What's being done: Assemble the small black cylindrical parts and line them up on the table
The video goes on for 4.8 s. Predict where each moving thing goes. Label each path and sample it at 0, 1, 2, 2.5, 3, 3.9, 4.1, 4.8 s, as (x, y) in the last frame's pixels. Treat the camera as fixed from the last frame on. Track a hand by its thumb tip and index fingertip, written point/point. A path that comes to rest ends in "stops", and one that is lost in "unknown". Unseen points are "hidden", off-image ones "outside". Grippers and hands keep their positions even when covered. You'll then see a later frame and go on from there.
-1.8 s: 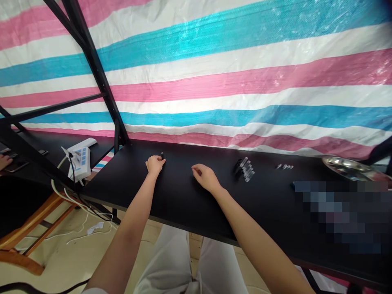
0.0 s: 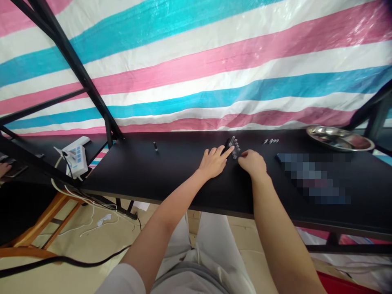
small black cylinder with clear end: hidden (209, 150) (210, 152) (216, 156) (217, 157) (184, 157) (167, 150) (160, 148)
left hand: (225, 160)/(232, 148) (210, 150)/(211, 149) (213, 152)/(217, 147) (216, 156)/(216, 155) (217, 157)/(216, 155) (158, 143)/(163, 147) (137, 150)/(143, 151) (141, 151)/(145, 153)
right hand: (241, 159)/(240, 156) (232, 159)/(235, 159) (219, 162)/(221, 162) (219, 161)/(223, 161) (218, 160)/(221, 162) (183, 160)/(187, 161) (169, 154)/(170, 155) (161, 153)/(164, 153)

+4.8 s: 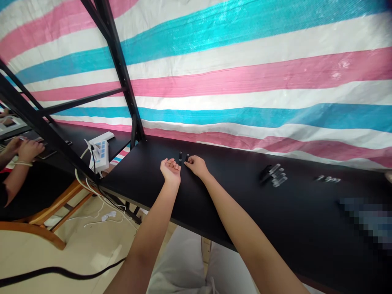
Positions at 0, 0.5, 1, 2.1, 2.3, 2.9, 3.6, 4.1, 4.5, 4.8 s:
small black cylinder with clear end: hidden hidden hidden hidden hidden (262, 179) (255, 173) (263, 178) (255, 171) (259, 176)
left hand: (167, 158)/(172, 161) (168, 158)/(172, 161) (168, 159)/(172, 161) (259, 189)/(273, 173) (266, 186)/(279, 173) (262, 180)/(260, 179) (254, 172)/(255, 172) (262, 178)/(264, 175) (255, 171)/(253, 169) (257, 174)/(255, 174)
right hand: (185, 163)/(188, 164) (185, 162)/(187, 162) (188, 163)/(188, 161) (301, 180)/(304, 173) (284, 187)/(288, 183) (272, 183)/(278, 184) (255, 185)/(256, 185) (254, 185)/(255, 184) (253, 182)/(256, 182) (254, 178)/(257, 181)

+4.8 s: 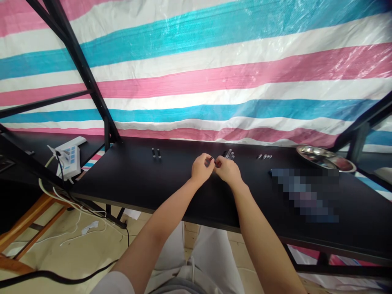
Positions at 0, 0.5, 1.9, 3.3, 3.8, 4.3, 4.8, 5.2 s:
small black cylinder with clear end: (213, 161) (210, 161) (164, 153) stops
small black cylinder with clear end: hidden hidden hidden hidden (222, 157) (211, 160) (192, 156) (198, 158)
left hand: (212, 160)/(211, 160) (209, 160)/(209, 160) (150, 151)/(155, 152) (212, 172)/(216, 160) (219, 164)/(223, 158) (210, 162)/(211, 162) (193, 159)/(194, 158) (196, 159)/(197, 158)
right hand: (212, 164)/(215, 166) (210, 164)/(212, 167) (165, 158)/(166, 158) (235, 160)/(240, 154) (226, 166)/(231, 164) (227, 164)/(231, 163) (214, 165)/(214, 165) (206, 165)/(206, 164)

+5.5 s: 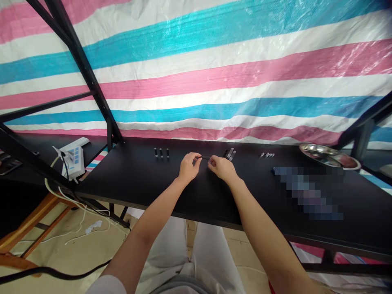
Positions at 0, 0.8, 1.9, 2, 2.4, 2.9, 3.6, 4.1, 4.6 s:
small black cylinder with clear end: (200, 158) (203, 162) (175, 154) stops
small black cylinder with clear end: hidden hidden hidden hidden hidden hidden (227, 154) (199, 158) (194, 160)
left hand: (200, 158)/(201, 157) (203, 163)/(204, 162) (174, 150)/(175, 150) (173, 150)/(174, 150) (173, 151)/(173, 150) (194, 148)/(198, 144) (225, 158)/(227, 154) (204, 157)/(202, 158) (196, 162)/(197, 158)
right hand: (209, 164)/(209, 163) (208, 165)/(208, 164) (206, 164)/(204, 163) (207, 164)/(204, 163) (208, 161)/(206, 161) (240, 156)/(245, 149) (230, 161)/(234, 159) stops

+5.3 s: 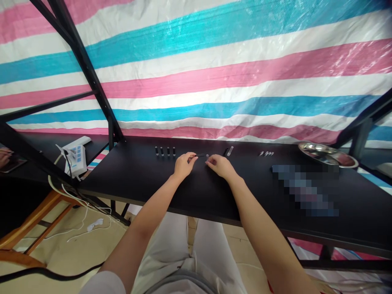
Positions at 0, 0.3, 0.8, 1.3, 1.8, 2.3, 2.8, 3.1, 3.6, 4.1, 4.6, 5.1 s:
small black cylinder with clear end: (195, 157) (196, 157) (200, 158) (203, 162) (202, 163) (196, 161) (180, 152) stops
small black cylinder with clear end: (225, 152) (225, 152) (225, 152) (225, 152) (225, 152) (225, 152) (225, 152) (225, 152) (225, 152) (227, 152) (228, 151) (210, 152)
left hand: (196, 158)/(197, 156) (197, 158)/(198, 156) (199, 159)/(201, 151) (201, 163)/(203, 160) (200, 164)/(202, 162) (196, 157)/(197, 154) (162, 143)/(167, 147) (164, 144)/(168, 147) (168, 144)/(172, 148) (191, 154)/(192, 160) (192, 155)/(192, 162) (200, 162)/(202, 155)
right hand: (207, 163)/(208, 163) (207, 162)/(208, 163) (208, 164)/(208, 165) (208, 163)/(208, 164) (207, 163)/(206, 165) (195, 163)/(197, 166) (181, 157)/(183, 159) (181, 156)/(182, 156) (182, 158)/(183, 156) (215, 145)/(216, 142) (221, 150)/(231, 152) (209, 156)/(211, 158)

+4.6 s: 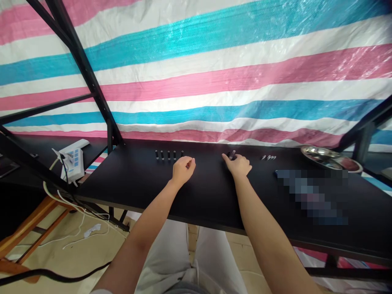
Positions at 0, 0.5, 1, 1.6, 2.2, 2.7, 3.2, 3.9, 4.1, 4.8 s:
small black cylinder with clear end: (230, 155) (212, 156) (200, 159) (195, 158) (197, 158) (196, 159) (189, 157) stops
left hand: (194, 160)/(194, 167) (202, 167)/(204, 159) (197, 166)/(200, 158) (193, 159)/(193, 160) (195, 159)/(196, 161) (194, 160)/(194, 158) (180, 151)/(181, 153) (182, 152)/(184, 155) (196, 163)/(196, 164) (201, 173)/(202, 166)
right hand: (223, 154)/(232, 156) (210, 160)/(212, 162) (201, 162)/(202, 164) (199, 159)/(197, 158) (201, 159)/(197, 157) (197, 160)/(196, 158) (189, 162)/(190, 162) (189, 161)/(190, 160) (193, 163)/(193, 161) (207, 168)/(204, 161)

